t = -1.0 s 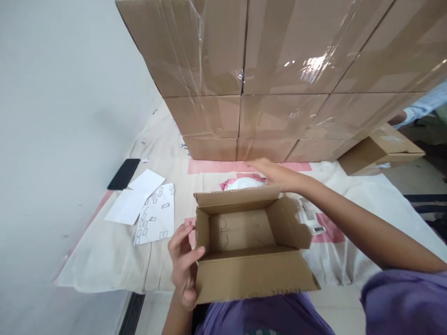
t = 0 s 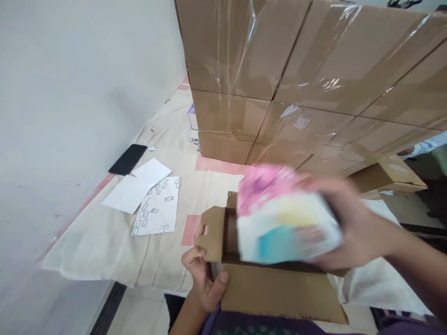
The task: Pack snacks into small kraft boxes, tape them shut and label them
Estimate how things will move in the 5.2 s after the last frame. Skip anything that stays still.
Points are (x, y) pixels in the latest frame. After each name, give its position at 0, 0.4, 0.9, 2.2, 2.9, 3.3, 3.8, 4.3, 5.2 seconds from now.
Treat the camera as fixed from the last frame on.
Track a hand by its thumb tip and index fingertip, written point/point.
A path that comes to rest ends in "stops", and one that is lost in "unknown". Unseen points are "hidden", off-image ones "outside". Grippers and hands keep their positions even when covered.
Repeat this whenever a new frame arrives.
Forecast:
small kraft cardboard box: (262, 265) (271, 255) (279, 246) (291, 233) (281, 220) (275, 219) stops
pink and white wet wipes pack: (286, 216) (253, 234) (266, 211) stops
left hand: (221, 267)/(203, 256) (227, 273)/(212, 263) (240, 276)/(221, 246) (250, 243)/(251, 225) (269, 237)/(276, 219) (341, 326)/outside (321, 253)/(326, 232) (324, 254)/(323, 227) (314, 250)/(323, 227)
right hand: (301, 245)/(288, 191) (272, 248)/(249, 227) (323, 222)/(315, 217) (325, 244)/(314, 233) (329, 234)/(318, 238) (324, 234)/(322, 240) (326, 232)/(317, 238) (333, 237)/(328, 246) (324, 255)/(325, 270)

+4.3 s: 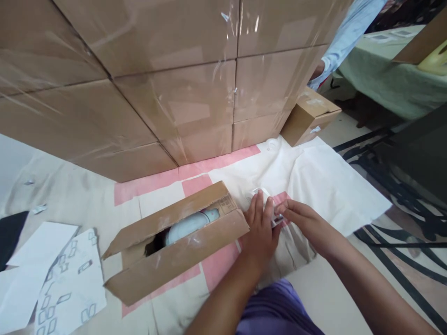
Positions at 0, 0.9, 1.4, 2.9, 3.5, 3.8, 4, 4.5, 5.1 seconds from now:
small kraft cardboard box: (178, 244) (178, 244) (178, 244) (180, 234) (186, 233) (191, 232) stops
strip of clear tape: hidden (281, 225) (284, 259) (185, 216) hidden hidden hidden hidden hidden
small white label sticker: hidden hidden hidden hidden hidden hidden (59, 306) outside outside
left hand: (281, 222)/(270, 198) (273, 222)/(269, 198) (283, 256)/(282, 241) (175, 221)/(171, 209) (56, 287)/(58, 280) (55, 304)/(64, 298) (55, 306)/(65, 300) outside outside
right hand: (276, 207)/(278, 217) (279, 226)/(286, 239) (282, 262)/(286, 270) (208, 221)/(196, 192) unknown

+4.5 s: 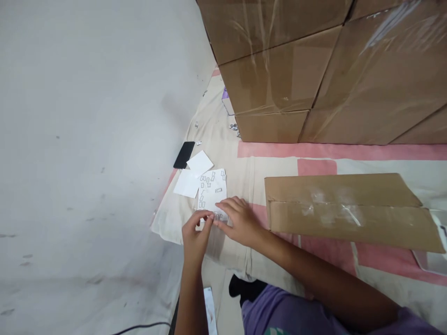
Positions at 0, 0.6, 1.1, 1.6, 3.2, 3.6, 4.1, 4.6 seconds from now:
small kraft cardboard box: (347, 210) (347, 210) (347, 210) (318, 190) (312, 195) hidden hidden outside
small white label sticker: (212, 218) (251, 259) (340, 260) outside hidden hidden hidden hidden
left hand: (209, 214)/(209, 215) (249, 259)/(247, 261) unknown
right hand: (215, 221)/(216, 210) (257, 278)/(252, 263) (286, 306)/(272, 285) outside (339, 253)/(420, 207) unknown

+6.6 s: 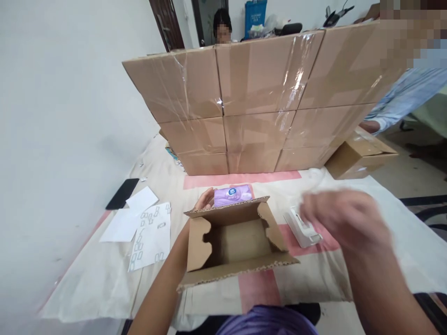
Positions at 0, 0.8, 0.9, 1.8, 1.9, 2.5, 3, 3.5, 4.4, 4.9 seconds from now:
small kraft cardboard box: (236, 244) (236, 244) (236, 244) (236, 244) (236, 244) (236, 244) (236, 244) (224, 237) (231, 229) (231, 231)
purple tissue pack: (233, 195) (227, 180) (229, 188) (234, 188) (234, 189) (227, 189) (244, 169) (238, 182) (224, 220) (207, 227)
left hand: (208, 203)/(212, 188) (214, 209)/(214, 190) (214, 209)/(214, 191) (204, 203)/(208, 189) (198, 202)/(207, 189) (194, 201)/(205, 189) (175, 206)/(183, 194) (191, 260)/(214, 244) (183, 223)/(183, 215) (182, 223)/(183, 217)
right hand: (325, 243)/(304, 227) (238, 191)/(232, 177) (238, 198)/(235, 190) (240, 183)/(233, 165) (232, 185)/(234, 165) (232, 203)/(228, 173) (243, 172)/(242, 149) unknown

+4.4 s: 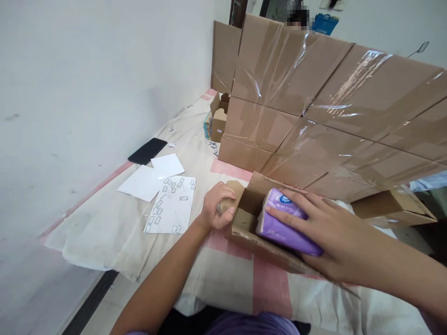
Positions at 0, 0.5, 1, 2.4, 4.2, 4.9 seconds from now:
purple tissue pack: (288, 223) (261, 223) (250, 224) hidden hidden hidden
left hand: (234, 209)/(236, 201) (233, 209)/(236, 203) (234, 207)/(236, 201) (254, 221)/(255, 217) (251, 220)/(259, 218) (247, 216)/(254, 217)
right hand: (296, 240)/(265, 209) (268, 241)/(250, 215) (260, 236)/(255, 226) (324, 247)/(315, 229) unknown

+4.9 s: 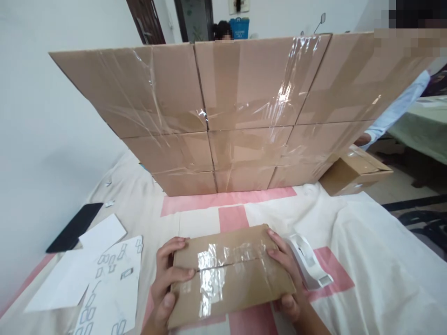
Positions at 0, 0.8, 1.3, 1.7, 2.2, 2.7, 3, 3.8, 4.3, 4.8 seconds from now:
small kraft cardboard box: (227, 274) (227, 264) (211, 259) (197, 257) stops
left hand: (172, 293)/(192, 279) (173, 283)/(188, 277) (189, 298)/(187, 269) (214, 321)/(225, 297) (329, 283)/(320, 243) (324, 282)/(306, 234) (313, 266)/(300, 229) (315, 264)/(299, 229) (317, 267)/(299, 229) (319, 266)/(298, 229)
right hand: (285, 303)/(270, 253) (281, 298)/(267, 254) (324, 271)/(306, 243) (343, 253)/(337, 268) (335, 259)/(329, 272) (321, 260)/(321, 271) (313, 252)/(316, 266) (318, 270)/(338, 297) stops

